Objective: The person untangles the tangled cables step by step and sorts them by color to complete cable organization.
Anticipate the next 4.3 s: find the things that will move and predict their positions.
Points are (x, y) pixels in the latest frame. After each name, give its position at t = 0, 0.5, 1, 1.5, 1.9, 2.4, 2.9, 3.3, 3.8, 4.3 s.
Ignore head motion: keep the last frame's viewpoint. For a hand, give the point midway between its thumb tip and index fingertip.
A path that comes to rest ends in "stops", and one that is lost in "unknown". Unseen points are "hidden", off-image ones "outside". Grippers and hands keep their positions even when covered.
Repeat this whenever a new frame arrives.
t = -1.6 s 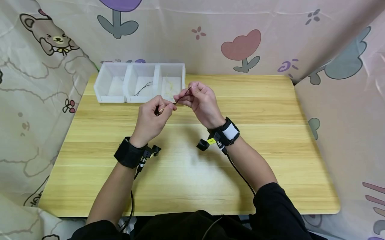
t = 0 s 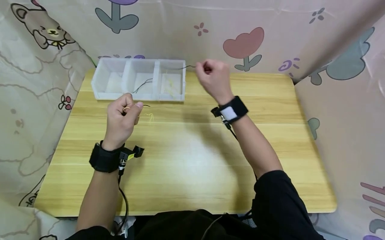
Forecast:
black wire: (180, 68) (139, 67) hidden hidden hidden (150, 81) stops
yellow wire: (150, 117) (140, 114) (140, 113) (145, 113) (146, 115) (159, 107) (180, 110) (189, 109) (186, 100) (188, 94)
black wire: (145, 105) (133, 104) (132, 102) (137, 104) (138, 105) (147, 96) (169, 100) (167, 95) (166, 114) hidden
left hand: (132, 110) (124, 109) (122, 109) (128, 111) (130, 112) (141, 106) (161, 101) (168, 100) (180, 105) (181, 113)
right hand: (203, 67) (153, 55) (140, 63) (136, 78) (138, 76) (158, 83) (170, 111) (180, 108) (191, 94) (194, 87)

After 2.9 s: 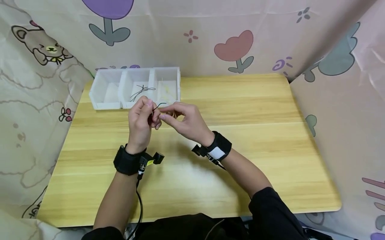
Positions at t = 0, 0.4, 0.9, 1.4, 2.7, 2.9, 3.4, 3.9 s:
yellow wire: (169, 114) (178, 113) (174, 104) (176, 99) (162, 75) (162, 78) (163, 90) hidden
black wire: (158, 105) (157, 101) (157, 119) hidden hidden hidden (138, 103) hidden
left hand: (150, 107) (158, 105) (170, 110) (172, 117) (145, 115) (141, 114) (144, 96) unknown
right hand: (161, 115) (170, 113) (180, 98) (182, 91) (157, 72) (154, 77) (133, 90) unknown

